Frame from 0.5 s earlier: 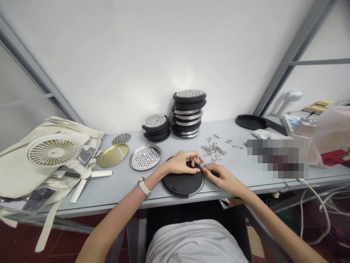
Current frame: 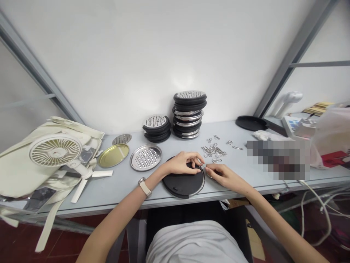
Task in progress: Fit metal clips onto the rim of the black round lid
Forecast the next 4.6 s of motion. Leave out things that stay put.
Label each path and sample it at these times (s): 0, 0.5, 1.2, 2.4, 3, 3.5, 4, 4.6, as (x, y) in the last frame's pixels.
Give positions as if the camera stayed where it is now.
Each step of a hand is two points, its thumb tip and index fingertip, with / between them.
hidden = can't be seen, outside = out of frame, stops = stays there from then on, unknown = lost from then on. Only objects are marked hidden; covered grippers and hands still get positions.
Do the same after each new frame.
right hand: (205, 169)/(212, 178) (200, 168)/(207, 179) (201, 167)/(208, 178) (203, 165)/(202, 172) (204, 167)/(203, 174) (203, 167)/(205, 175) (203, 166)/(208, 176) (203, 168)/(210, 177)

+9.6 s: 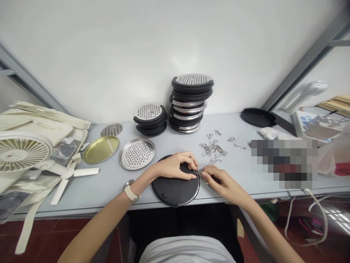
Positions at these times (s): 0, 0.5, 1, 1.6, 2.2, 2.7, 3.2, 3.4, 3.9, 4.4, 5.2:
left hand: (195, 179)/(194, 174) (195, 179)/(194, 172) (195, 179)/(196, 172) (194, 179)/(195, 172) (196, 179)/(196, 175) (195, 179)/(199, 166) (194, 178)/(197, 171) (194, 179)/(197, 172) (194, 180)/(195, 174) stops
right hand: (202, 173)/(211, 184) (199, 173)/(207, 184) (200, 175)/(210, 184) (200, 174)/(208, 184) (204, 170)/(210, 180) (204, 166)/(206, 176) (199, 174)/(205, 186) (199, 174)/(207, 186) stops

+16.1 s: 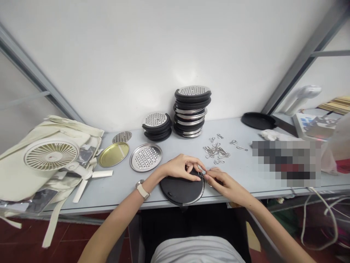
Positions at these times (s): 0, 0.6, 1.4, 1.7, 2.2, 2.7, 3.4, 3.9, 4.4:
right hand: (205, 176)/(210, 187) (203, 176)/(211, 187) (205, 178)/(215, 188) (207, 180)/(219, 188) (204, 176)/(210, 186) stops

